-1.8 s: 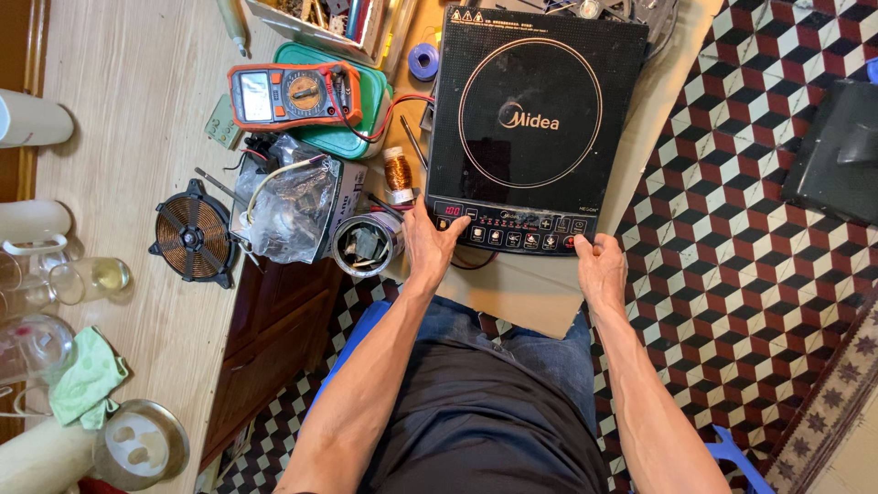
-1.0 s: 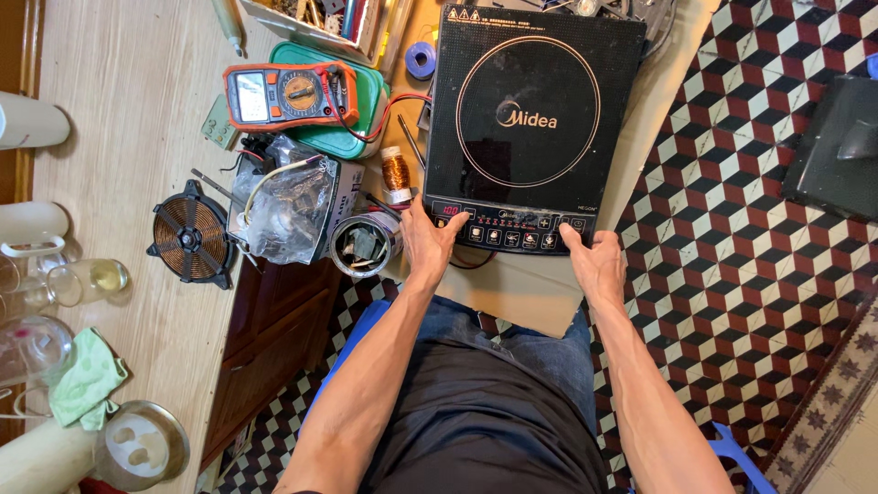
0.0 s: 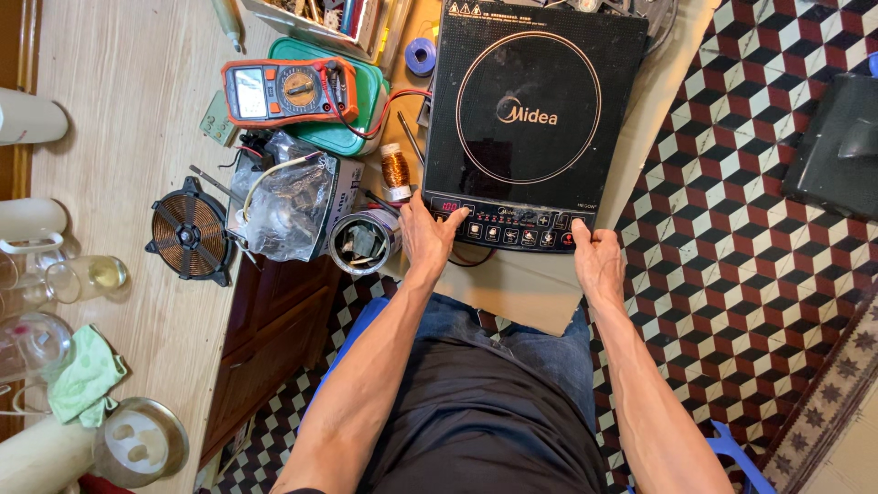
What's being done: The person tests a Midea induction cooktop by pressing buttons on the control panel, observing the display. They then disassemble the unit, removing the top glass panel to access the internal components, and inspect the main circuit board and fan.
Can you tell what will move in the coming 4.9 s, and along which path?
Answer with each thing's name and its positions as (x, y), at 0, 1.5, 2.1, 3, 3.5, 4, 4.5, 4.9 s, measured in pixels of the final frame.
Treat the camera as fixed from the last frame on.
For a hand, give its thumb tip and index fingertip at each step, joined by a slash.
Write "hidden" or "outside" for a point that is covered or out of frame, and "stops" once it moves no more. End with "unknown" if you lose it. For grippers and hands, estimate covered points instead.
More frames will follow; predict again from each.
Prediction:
right hand: (576, 223)/(591, 238) (546, 223)/(598, 220) (546, 222)/(597, 223) (561, 220)/(587, 226) (570, 221)/(587, 223) (575, 222)/(586, 226) (574, 222)/(587, 225) (550, 224)/(587, 229)

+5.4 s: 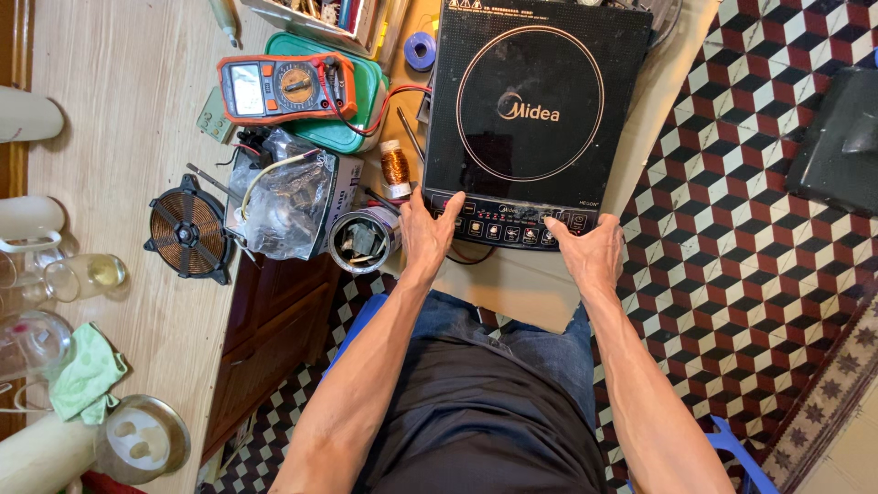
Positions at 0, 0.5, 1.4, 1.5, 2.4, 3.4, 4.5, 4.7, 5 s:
left hand: (462, 198)/(417, 186) (453, 194)/(429, 187) (454, 208)/(441, 188) (453, 208)/(438, 189) (444, 214)/(439, 187) (444, 223)/(441, 194) (455, 222)/(434, 190) (454, 224)/(436, 192) (454, 221)/(438, 197)
right hand: (548, 223)/(592, 228) (595, 234)/(603, 235) (596, 234)/(608, 232) (595, 234)/(606, 232) (597, 238)/(615, 232) (599, 248)/(609, 233) (567, 263)/(599, 237) (571, 265)/(588, 249) (574, 267)/(583, 255)

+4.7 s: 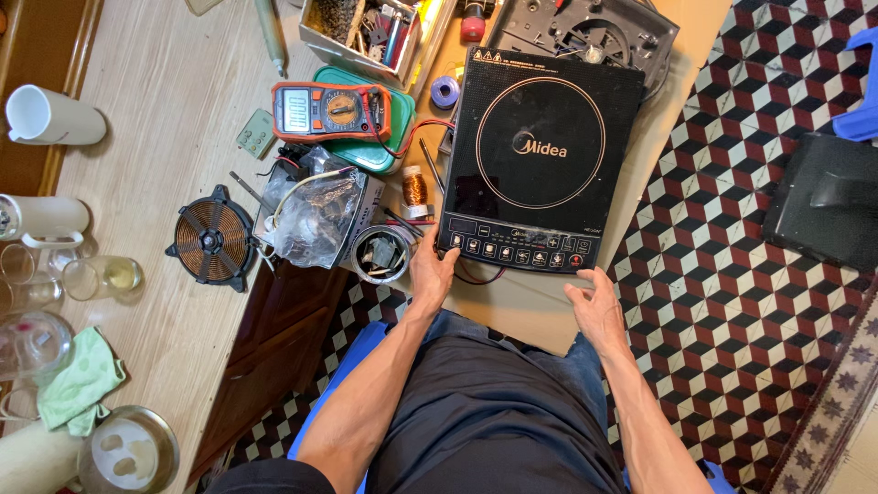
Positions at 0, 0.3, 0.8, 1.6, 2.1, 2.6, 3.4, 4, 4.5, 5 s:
right hand: (568, 287)/(582, 271) (570, 289)/(578, 277) (572, 290)/(579, 279) (573, 294)/(579, 282) (575, 293)/(581, 281) (580, 285)/(594, 273) (562, 265)/(601, 261) stops

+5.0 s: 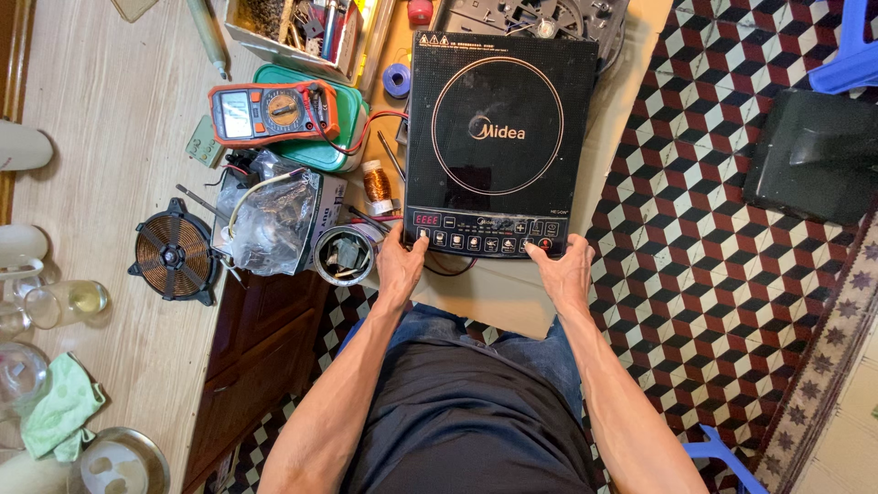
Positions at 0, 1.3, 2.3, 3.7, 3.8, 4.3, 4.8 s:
left hand: (424, 238)/(411, 223) (429, 237)/(412, 222) (429, 238)/(412, 223) (428, 240)/(411, 226) (428, 241)/(411, 226) (440, 234)/(409, 218) (451, 228)/(402, 213)
right hand: (527, 247)/(565, 242) (527, 250)/(569, 240) (550, 247)/(566, 243) (549, 248)/(566, 245) (549, 248)/(566, 245) (549, 250)/(565, 246) (545, 255)/(564, 247)

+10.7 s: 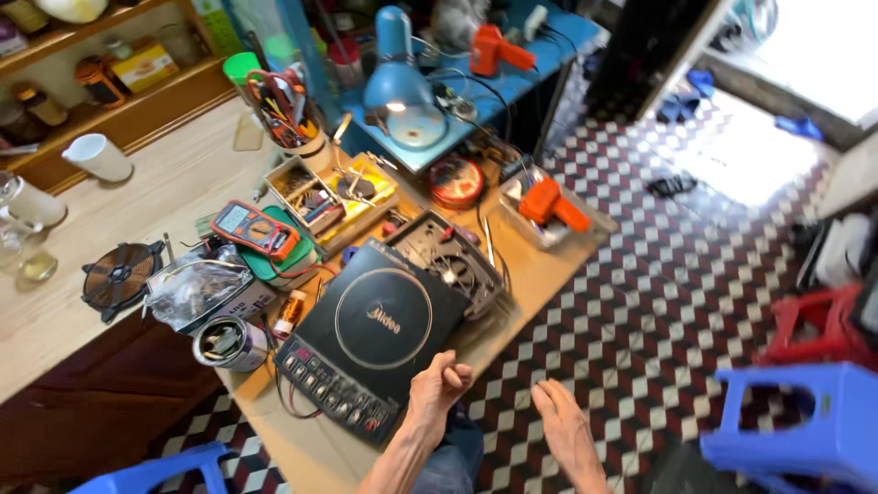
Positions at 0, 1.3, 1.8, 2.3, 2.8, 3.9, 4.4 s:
black Midea cooktop top panel: (370, 333) (370, 333) (361, 355) (361, 349) (361, 356) (363, 345) (363, 345)
red alligator clip with lead: (446, 235) (446, 235) (446, 235) (446, 235) (421, 258) (433, 225) (433, 225)
left hand: (448, 353)/(452, 383) (433, 307)/(419, 309) (426, 277)/(452, 287) (417, 282)/(448, 293) (408, 293)/(439, 299) (413, 243)/(420, 247) (402, 181)/(395, 169)
right hand: (538, 390)/(542, 381) (466, 247)/(464, 239) (460, 218)/(464, 230) (453, 229)/(440, 231) (442, 235)/(439, 231) (456, 148)/(452, 147) (390, 71)/(387, 72)

